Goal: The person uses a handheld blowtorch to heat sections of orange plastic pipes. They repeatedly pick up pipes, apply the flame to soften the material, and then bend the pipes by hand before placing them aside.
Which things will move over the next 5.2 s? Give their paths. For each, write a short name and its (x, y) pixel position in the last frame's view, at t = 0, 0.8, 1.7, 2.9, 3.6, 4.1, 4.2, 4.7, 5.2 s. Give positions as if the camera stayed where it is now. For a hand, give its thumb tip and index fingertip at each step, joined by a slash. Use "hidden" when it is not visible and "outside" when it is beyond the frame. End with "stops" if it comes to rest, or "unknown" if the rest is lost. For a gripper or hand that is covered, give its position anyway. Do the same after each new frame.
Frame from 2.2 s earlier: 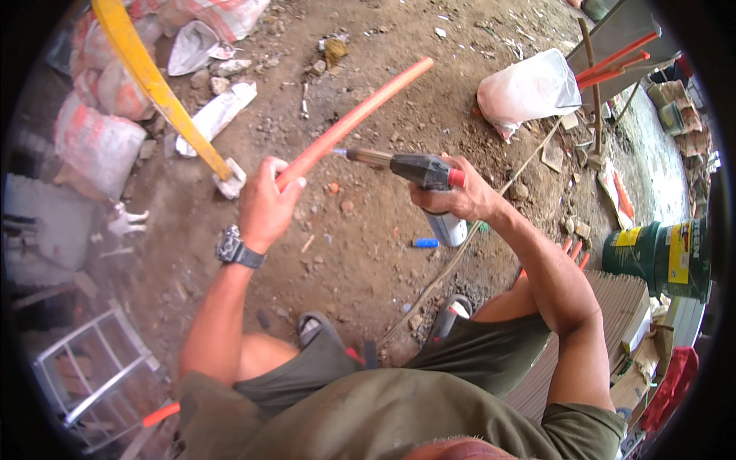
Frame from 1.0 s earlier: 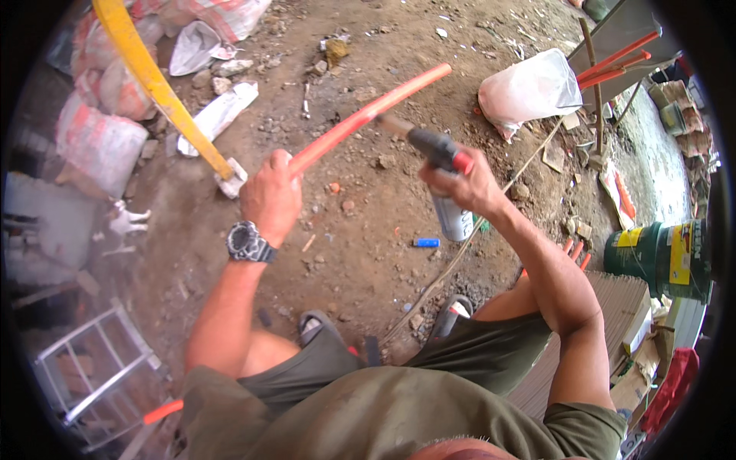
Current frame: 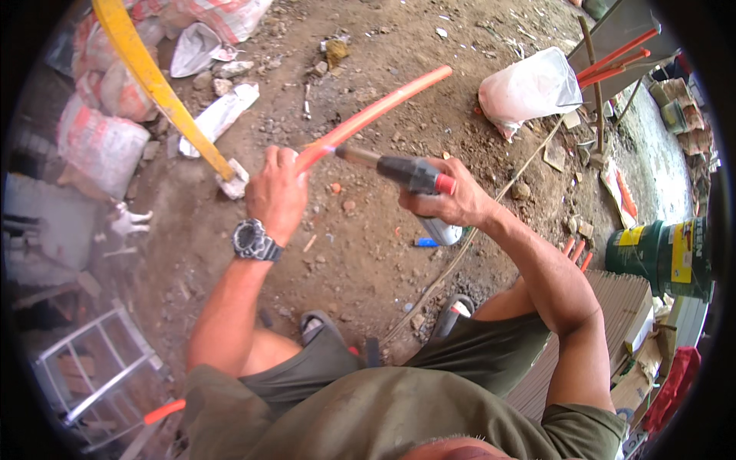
orange plastic pipe: (363, 116) (362, 114) (352, 116) (354, 118) (361, 119) (366, 115) (347, 118) (354, 118) (352, 121)
blowtorch with gas canister: (428, 199) (447, 178) (430, 191) (434, 191) (460, 163) (446, 193) (416, 190) (439, 174) (420, 194)
left hand: (305, 174)/(292, 160) (296, 171)/(282, 156) (312, 182)/(297, 183) (321, 182)/(314, 184) (324, 183)/(318, 185) (310, 178)/(300, 174) (300, 183)/(291, 179) (297, 179)/(289, 172) (296, 179)/(288, 170)
right hand: (411, 195)/(399, 165) (430, 172)/(430, 161) (417, 189)/(404, 166) (419, 188)/(410, 169) (440, 155)/(440, 147) (415, 185)/(416, 168) (403, 185)/(404, 170) (414, 168)/(413, 149) (400, 185)/(398, 170)

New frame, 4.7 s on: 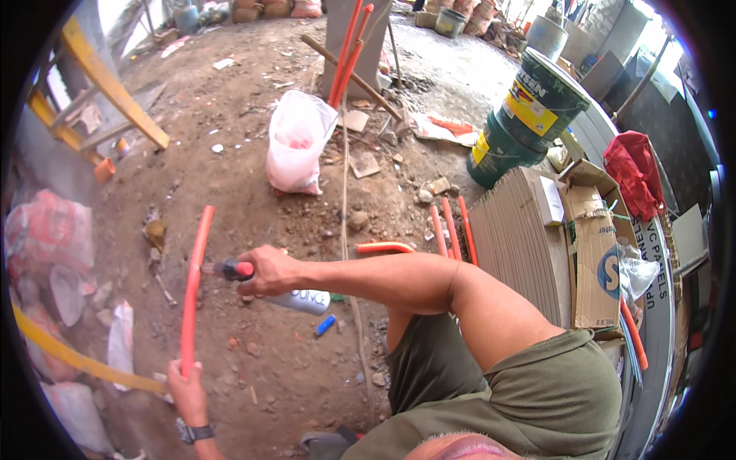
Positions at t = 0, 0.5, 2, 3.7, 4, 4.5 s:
blowtorch with gas canister: (267, 289) (267, 315) (264, 282) (269, 287) (271, 278) (267, 292)
right hand: (245, 303)/(236, 287) (247, 323)/(240, 311) (248, 290)/(248, 281) (253, 293)/(243, 285) (257, 282)/(254, 273) (251, 292)/(244, 282)

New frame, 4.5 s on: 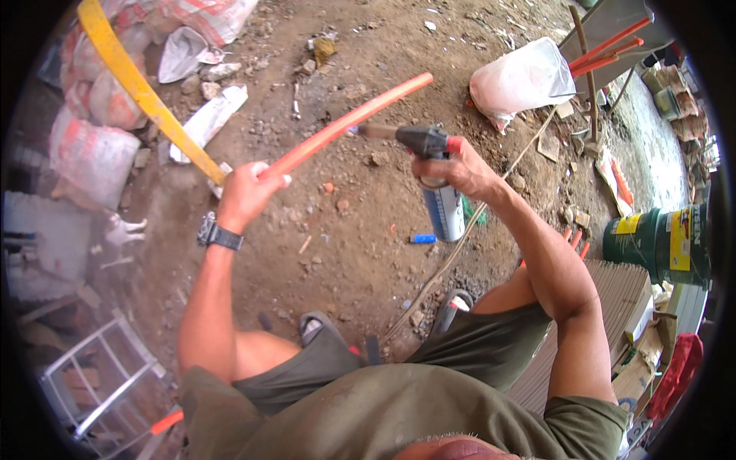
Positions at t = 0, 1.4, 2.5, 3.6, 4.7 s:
orange plastic pipe: (342, 124) (345, 167) (366, 181) (340, 168) (342, 188)
blowtorch with gas canister: (435, 175) (459, 157) (443, 194) (464, 172) (437, 191)
left hand: (286, 181)/(273, 184) (302, 190)/(303, 180) (332, 226)/(333, 216) (293, 189)/(279, 198) (292, 207)/(276, 212)
right hand: (422, 162)/(418, 149) (445, 139)/(446, 134) (422, 177)/(425, 178) (447, 145)/(447, 157) (411, 174)/(418, 175)

